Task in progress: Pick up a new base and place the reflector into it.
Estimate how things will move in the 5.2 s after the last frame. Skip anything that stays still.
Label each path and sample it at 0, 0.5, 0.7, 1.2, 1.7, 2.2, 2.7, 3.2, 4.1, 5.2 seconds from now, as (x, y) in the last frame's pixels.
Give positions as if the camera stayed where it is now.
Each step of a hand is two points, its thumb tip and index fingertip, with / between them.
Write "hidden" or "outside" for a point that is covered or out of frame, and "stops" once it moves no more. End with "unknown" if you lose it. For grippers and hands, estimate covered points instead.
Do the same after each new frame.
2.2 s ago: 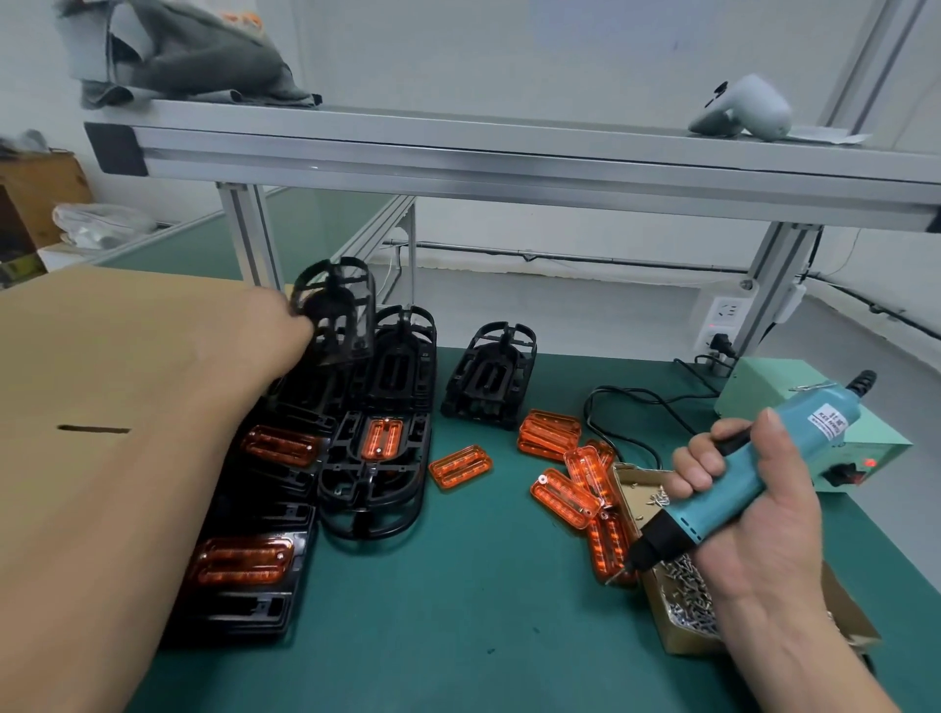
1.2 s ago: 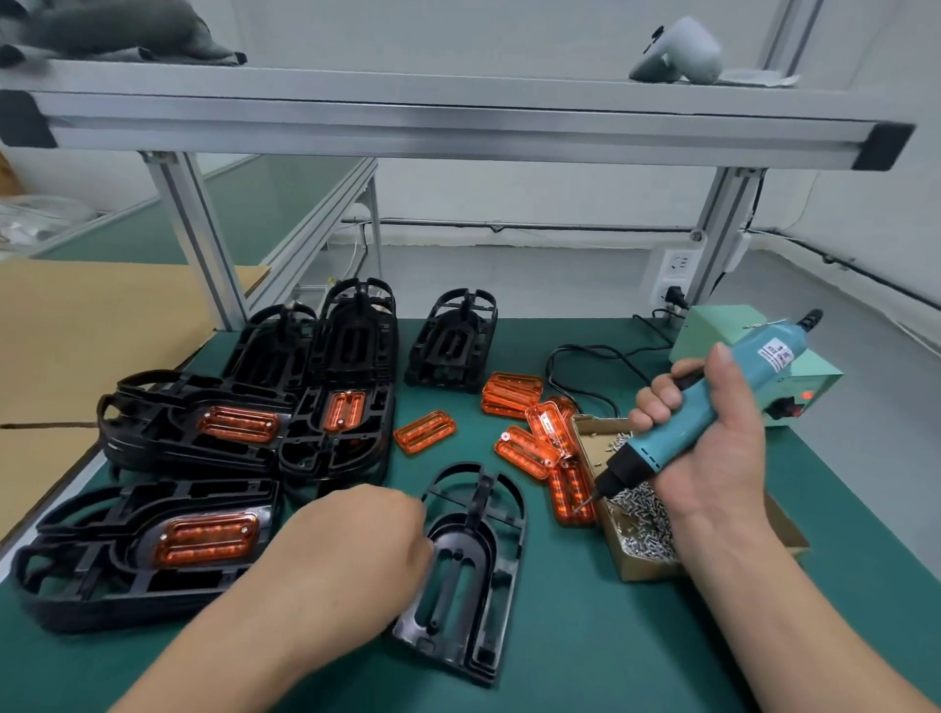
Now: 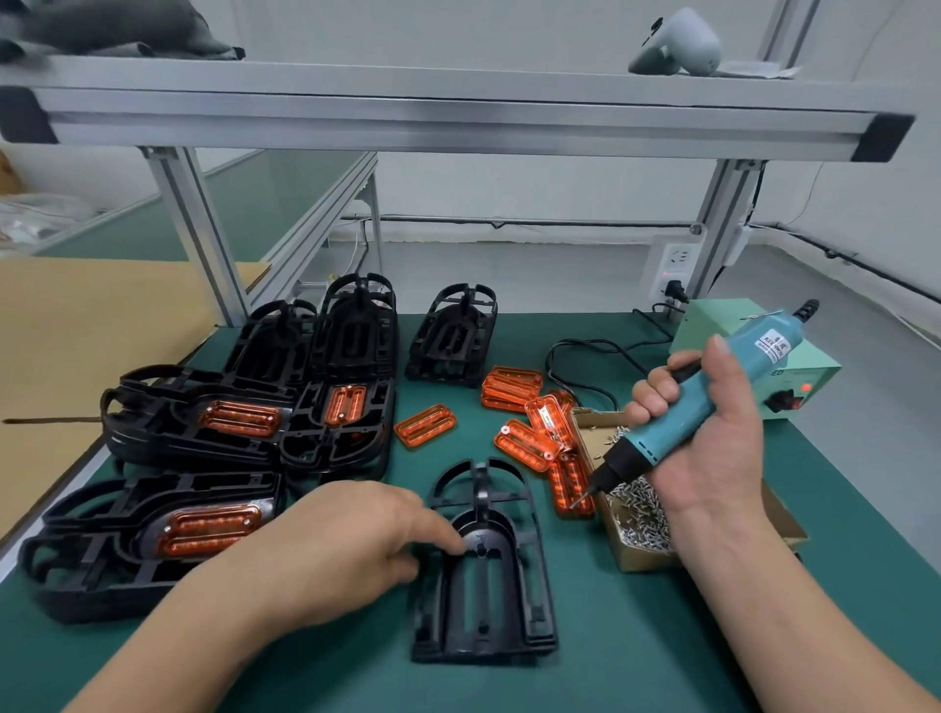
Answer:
teal electric screwdriver: (701, 401) (738, 393) (752, 393) (741, 397) (740, 397) (723, 398) (651, 416) (630, 429) (630, 428) (648, 421)
black plastic base: (482, 565) (497, 612) stops
orange reflector: (526, 445) (526, 445) (526, 445) (530, 448) (517, 449) (510, 434) (513, 419) (503, 420) (538, 442) (537, 604)
left hand: (424, 554)/(484, 514) (537, 670)/(537, 602) (529, 532)/(523, 493) (524, 439)/(544, 403) (508, 454)/(489, 458) (499, 465)/(509, 463) (496, 399)/(508, 421) (504, 434)/(505, 421) (519, 439)/(535, 437) (544, 604)/(569, 573)
right hand: (701, 339)/(676, 366) (749, 332)/(721, 358) (768, 331)/(742, 358) (754, 335)/(728, 360) (753, 335)/(727, 360) (731, 333)/(703, 361) (617, 367)/(589, 388) (586, 399)/(556, 417) (580, 404)/(560, 425) (607, 383)/(586, 397)

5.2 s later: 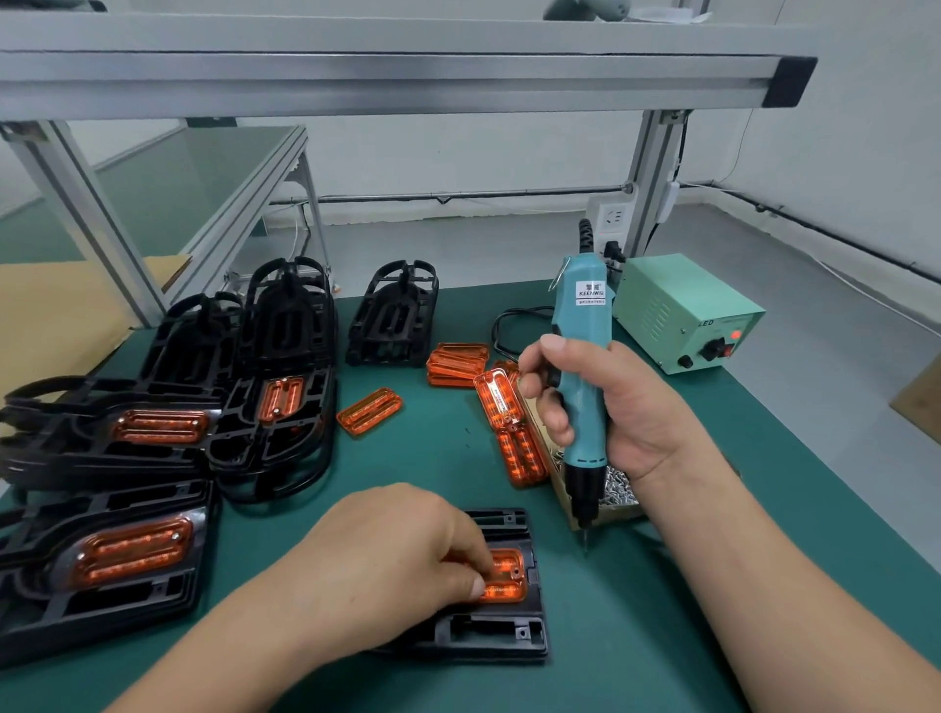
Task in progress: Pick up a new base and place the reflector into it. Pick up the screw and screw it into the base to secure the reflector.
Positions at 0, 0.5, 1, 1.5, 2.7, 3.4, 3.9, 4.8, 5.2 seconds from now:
teal electric screwdriver: (584, 382) (616, 361) (641, 364) (644, 359) (635, 354) (628, 362) (602, 364) (567, 380) (564, 399)
small silver screw: hidden hidden hidden (483, 475) (485, 462) (494, 469) (523, 540) (505, 574) (508, 580)
left hand: (495, 575)/(519, 542) (433, 478)/(470, 457) (454, 467)/(463, 463) (476, 481)/(479, 472) (481, 477)/(482, 459) (482, 469)/(486, 423) (485, 562)/(468, 510) (483, 568)/(457, 517) (482, 565)/(469, 508)
right hand: (540, 348)/(523, 365) (593, 304)/(581, 330) (651, 295)/(622, 325) (684, 288)/(630, 320) (669, 287)/(611, 313) (651, 294)/(604, 325) (585, 308)/(561, 346) (518, 400)/(499, 428) (496, 459)/(498, 472)

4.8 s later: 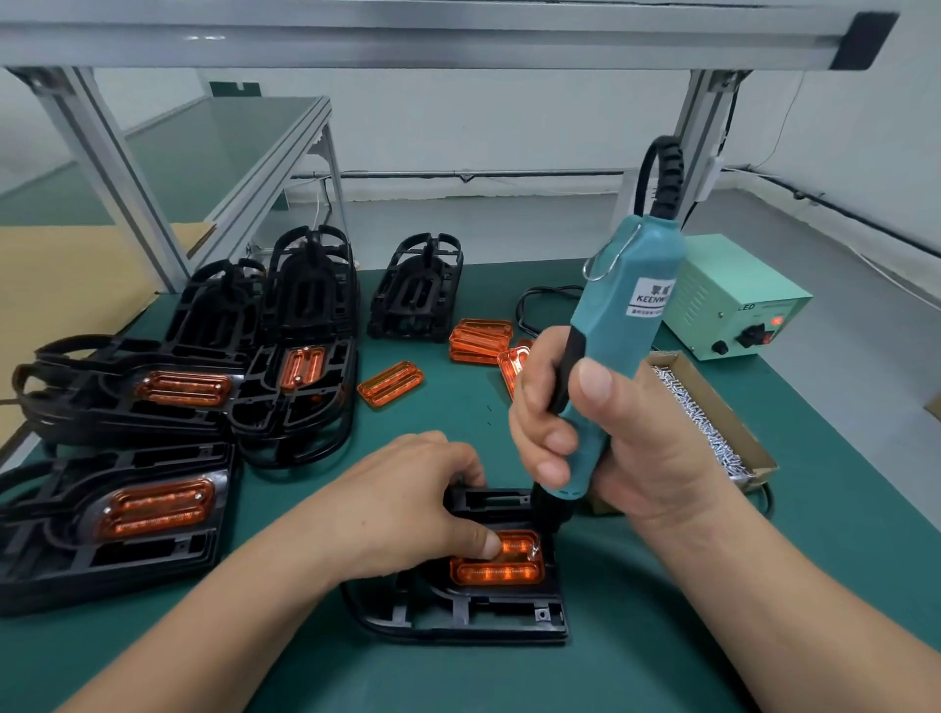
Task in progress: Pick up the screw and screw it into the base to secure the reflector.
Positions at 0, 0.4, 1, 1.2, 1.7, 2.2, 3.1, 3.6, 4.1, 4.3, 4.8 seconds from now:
teal electric screwdriver: (609, 353) (606, 371) (606, 370) (602, 369) (726, 301) (748, 314) (756, 324) (734, 320) (694, 326) (692, 326) (683, 329)
black plastic base: (457, 569) (457, 569) (457, 569) (457, 569) (451, 576) (460, 589) stops
small silver screw: hidden hidden hidden hidden hidden hidden hidden (502, 361) (501, 417) (514, 434) (518, 436)
left hand: (503, 545)/(477, 493) (502, 542)/(489, 485) (503, 542)/(491, 482) (503, 541)/(491, 481) (501, 552)/(477, 499) (561, 440)/(571, 433) (608, 449)/(616, 458) (510, 358)/(523, 358) (501, 421)/(512, 418) (509, 440)/(524, 432) (513, 445)/(527, 437)
right hand: (557, 370)/(530, 402) (532, 430)/(528, 447) (538, 430)/(519, 441) (536, 425)/(526, 434) (753, 244)/(682, 273) (746, 264)/(730, 283) (757, 278)/(740, 295) (741, 271)/(719, 289) (714, 264)/(671, 282) (717, 264)/(673, 284) (690, 269)/(657, 290)

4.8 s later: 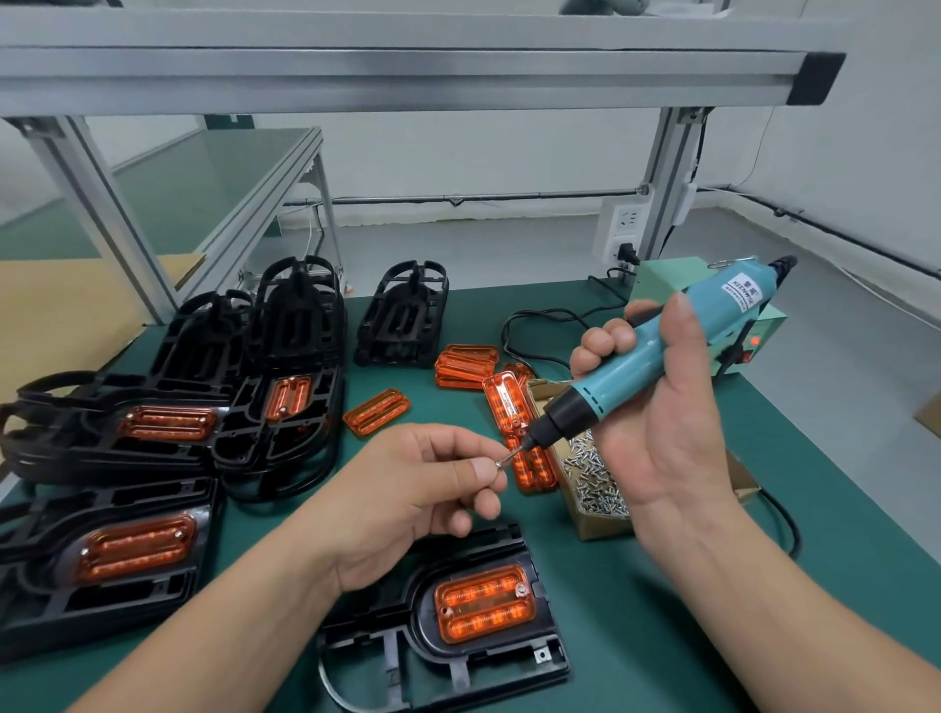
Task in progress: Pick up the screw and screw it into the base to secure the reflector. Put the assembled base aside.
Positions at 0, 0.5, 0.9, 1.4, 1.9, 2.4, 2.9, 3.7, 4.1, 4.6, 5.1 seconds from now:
teal electric screwdriver: (657, 354) (657, 351) (642, 362) (576, 397) (541, 410) (505, 409) (474, 406) (620, 358) (637, 353) stops
black plastic base: (444, 620) (444, 620) (444, 620) (444, 620) (444, 620) (444, 620) (444, 620) (435, 619) (406, 586) (421, 583) (450, 534)
orange reflector: (485, 603) (485, 603) (485, 603) (485, 603) (485, 603) (485, 603) (485, 603) (461, 625) (402, 611) (415, 615) (443, 565)
small silver screw: (522, 590) (522, 590) (522, 590) (522, 590) (522, 590) (522, 590) (522, 590) (497, 639) (402, 643) (413, 658) (449, 606)
small silver screw: (500, 465) (499, 460) (486, 468) (458, 578) (447, 596) (425, 624) (423, 626) (425, 606) (420, 589) (415, 568) (431, 522)
left hand: (495, 474)/(509, 464) (498, 475)/(499, 458) (478, 447)/(492, 452) (423, 588)/(451, 525) (426, 590)/(451, 532) (431, 587)/(427, 560) (432, 590)/(438, 549) (434, 547)/(480, 522) (427, 493)/(461, 461) (399, 515)/(361, 519) (411, 478)/(356, 485)
right hand: (660, 297)/(630, 317) (658, 301)/(628, 315) (655, 308)/(617, 324) (545, 359)/(524, 375) (501, 389)/(486, 399) (441, 429)/(425, 427) (404, 439)/(406, 445) (601, 312)/(583, 328) (620, 307)/(603, 321) (615, 310)/(603, 323) (625, 311)/(611, 323)

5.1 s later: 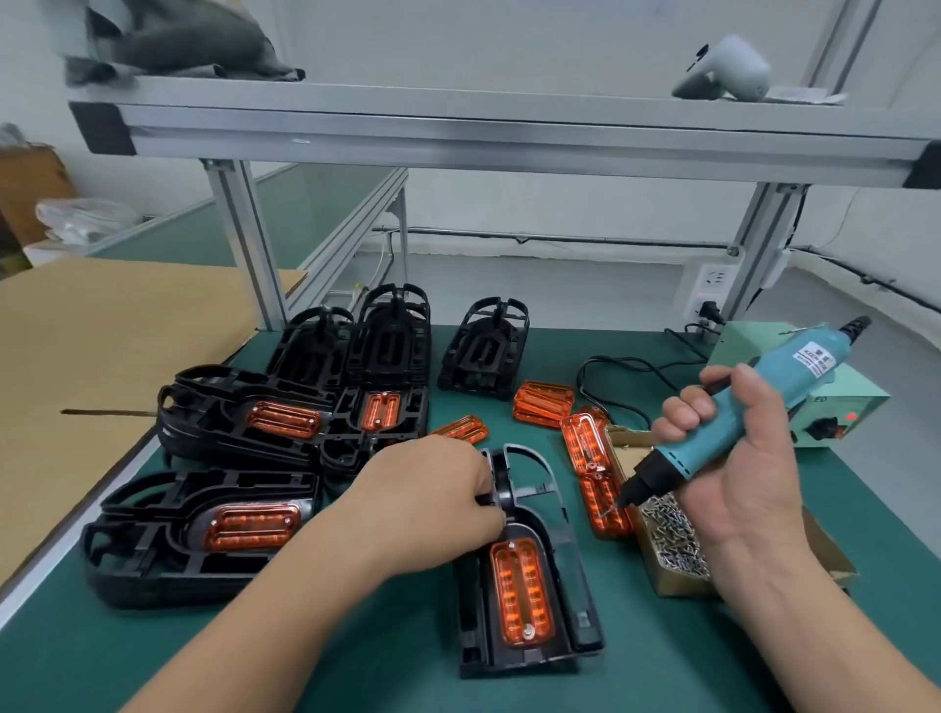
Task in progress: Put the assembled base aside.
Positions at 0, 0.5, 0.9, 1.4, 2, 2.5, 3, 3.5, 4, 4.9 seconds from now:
teal electric screwdriver: (740, 415) (712, 428) (701, 434) (704, 432) (705, 432) (705, 427) (712, 420) (723, 415) (725, 416) (738, 417)
black plastic base: (522, 563) (353, 438) (248, 393) (262, 411) (233, 414) (233, 414) (278, 388) stops
orange reflector: (522, 591) (356, 470) (224, 405) (238, 419) (198, 415) (217, 402) (235, 390) stops
black plastic base: (393, 335) (393, 335) (393, 335) (393, 335) (393, 335) (393, 335) (393, 335) (394, 332) (409, 301) (537, 573)
left hand: (496, 502)/(447, 500) (377, 399)/(354, 398) (278, 334)/(273, 344) (303, 375)/(294, 381) (298, 440)/(304, 380) (296, 444)/(328, 377) (343, 325)/(316, 338) (372, 340)/(354, 339) (369, 297)/(354, 308) (506, 548)/(440, 573)
right hand: (722, 370)/(706, 380) (722, 376)/(704, 384) (707, 377)/(688, 381) (702, 378)/(688, 380) (704, 382)/(691, 382) (697, 378)/(687, 383) (702, 379)/(690, 383) (705, 377)/(693, 383) (706, 379)/(697, 385) (714, 377)/(707, 384)

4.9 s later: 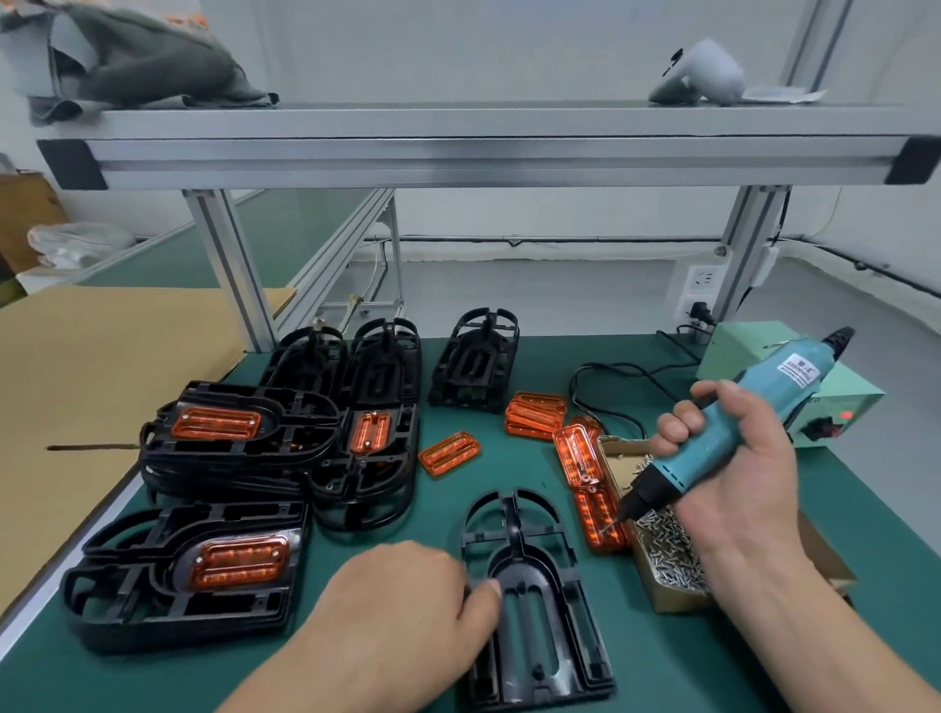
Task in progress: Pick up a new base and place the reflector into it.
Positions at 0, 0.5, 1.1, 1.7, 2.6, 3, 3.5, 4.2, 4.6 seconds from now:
black plastic base: (532, 600) (522, 628) (507, 665) stops
orange reflector: (448, 453) (448, 453) (448, 453) (461, 454) (529, 590) (545, 622) (553, 649) (547, 658) (546, 653)

